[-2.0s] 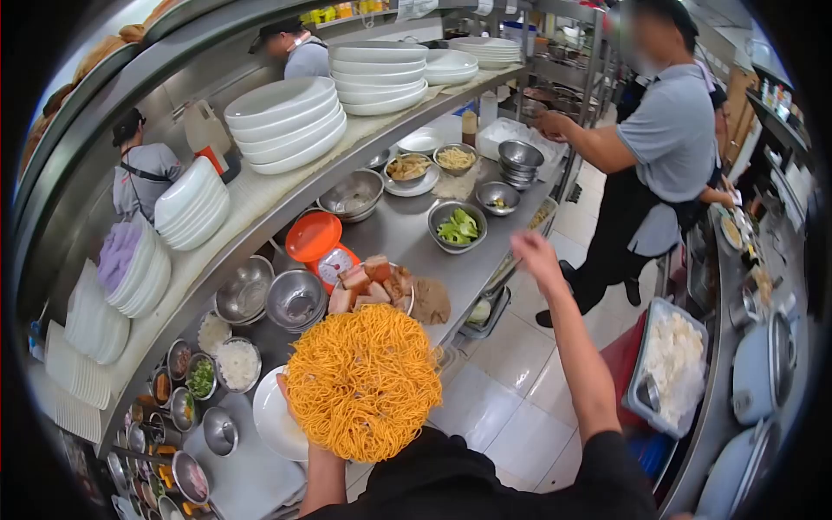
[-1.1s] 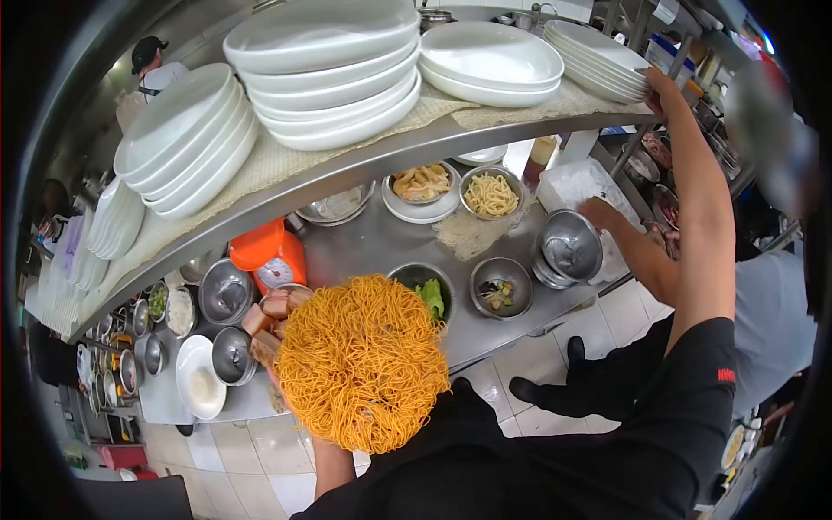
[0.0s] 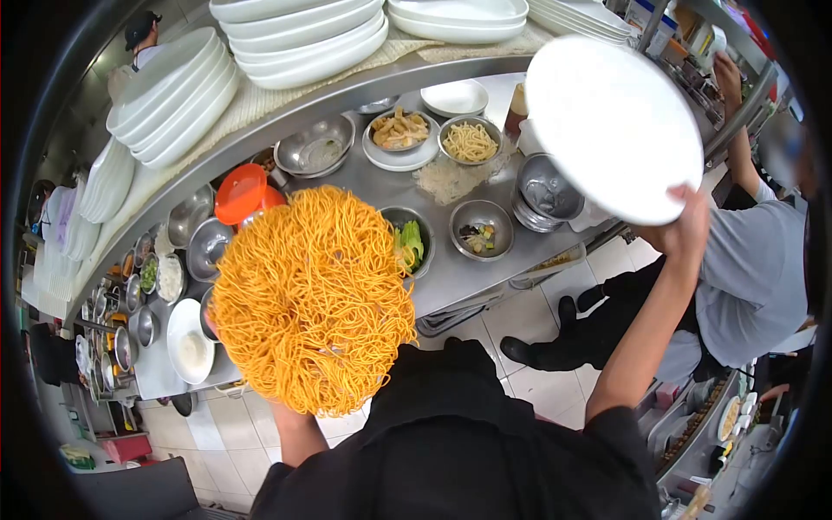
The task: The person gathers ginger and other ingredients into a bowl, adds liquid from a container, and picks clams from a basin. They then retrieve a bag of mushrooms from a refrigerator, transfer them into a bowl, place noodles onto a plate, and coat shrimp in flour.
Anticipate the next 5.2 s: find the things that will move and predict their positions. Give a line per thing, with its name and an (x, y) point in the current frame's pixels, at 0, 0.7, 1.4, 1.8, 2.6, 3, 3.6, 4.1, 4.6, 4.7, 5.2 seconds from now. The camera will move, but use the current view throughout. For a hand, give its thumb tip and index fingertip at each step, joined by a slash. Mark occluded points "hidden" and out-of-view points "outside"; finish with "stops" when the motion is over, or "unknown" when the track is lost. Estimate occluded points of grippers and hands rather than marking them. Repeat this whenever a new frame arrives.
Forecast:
bundle of yellow noodles: (315, 299) (405, 301) (391, 294) (381, 286) (384, 189) (373, 184) (350, 203) (349, 208) (301, 249) (290, 245) (276, 250)
round white plate: (614, 129) (411, 304) (389, 291) (382, 270) (388, 182) (374, 182) (351, 202) (352, 195) (300, 241) (289, 238) (274, 240)
left hand: (222, 320)/(256, 279) (326, 253)/(367, 252) (302, 271)/(307, 249) (309, 308)/(329, 291) (348, 236)/(349, 212) (355, 220)/(349, 202) (340, 250)/(326, 227) (338, 265)/(327, 240) (292, 313)/(281, 290) (286, 310)/(273, 291) (279, 309)/(269, 287)
right hand: (675, 187)/(674, 174) (481, 326)/(483, 290) (463, 318)/(457, 285) (458, 289)/(443, 260) (472, 83)/(475, 83) (492, 103)/(494, 105) (555, 162)/(550, 156) (562, 151)/(561, 147) (571, 156)/(572, 159) (567, 160)/(568, 163) (616, 146)/(614, 139)

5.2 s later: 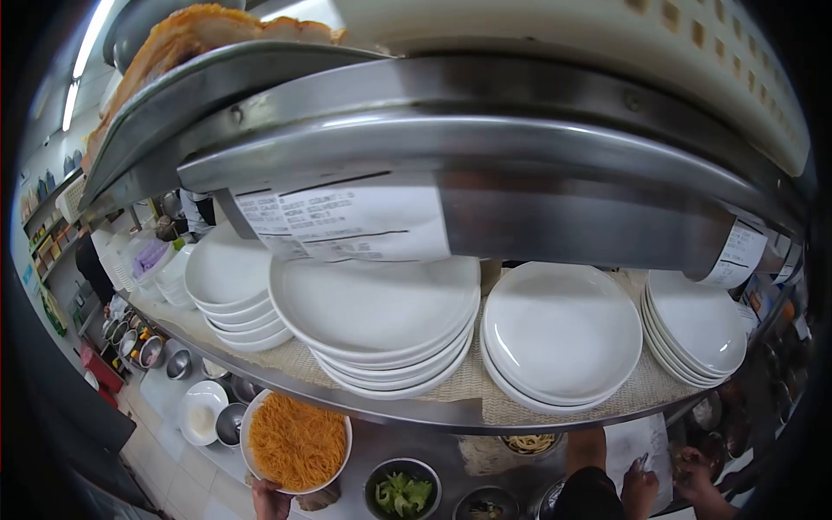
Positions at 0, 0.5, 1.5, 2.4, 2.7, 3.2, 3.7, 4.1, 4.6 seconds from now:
bundle of yellow noodles: (298, 441) (296, 431) (312, 437) (391, 402) (403, 405) hidden hidden hidden hidden
round white plate: (296, 439) (294, 429) (311, 435) (392, 404) (402, 407) hidden hidden hidden hidden
round white plate: hidden hidden hidden (555, 377) (565, 385) (593, 407) (540, 493) (546, 513) outside
left hand: (271, 482)/(276, 459) (258, 465)/(267, 447) (258, 435)/(273, 430) (355, 430)/(370, 408) (380, 414)/(391, 390) (478, 350)/(484, 343) (538, 354)/(541, 349) (544, 355)/(544, 351) outside/(426, 477)
right hand: (670, 462)/(674, 452) (669, 458)/(671, 451) (496, 439)/(497, 438) (576, 370)/(582, 375) (574, 362)/(571, 363) (608, 440)/(604, 436) outside outside outside

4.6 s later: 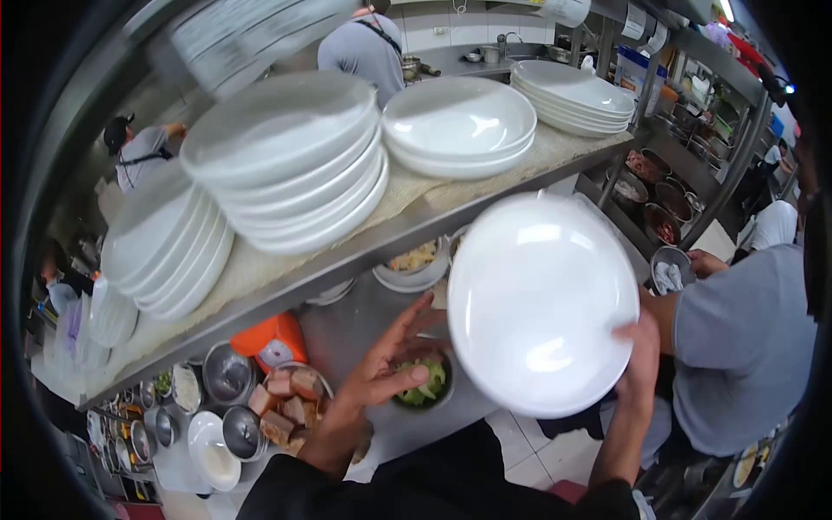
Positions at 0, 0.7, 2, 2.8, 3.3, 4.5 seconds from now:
round white plate: (543, 304) (473, 99) (473, 123) (473, 123) hidden hidden
left hand: (428, 368)/(428, 296) (342, 474)/(340, 461) outside/(409, 518) outside outside (156, 517)/(160, 518)
right hand: (618, 330)/(608, 296) (538, 98)/(536, 107) (537, 88)/(554, 77) (222, 470)/(220, 465) (205, 490)/(200, 485) (105, 462)/(101, 457)

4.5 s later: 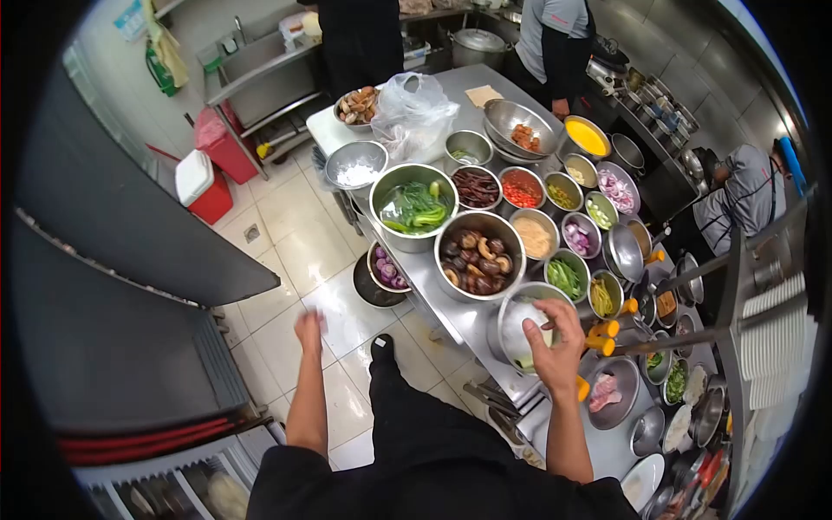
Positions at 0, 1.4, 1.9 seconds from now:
clear plastic bag: (413, 117) (385, 20) (277, 56)
left hand: (312, 306)/(315, 308) (315, 87)/(320, 76) (289, 83)/(292, 79)
right hand: (530, 320)/(539, 303) (401, 23)/(402, 18) (263, 58)/(272, 38)

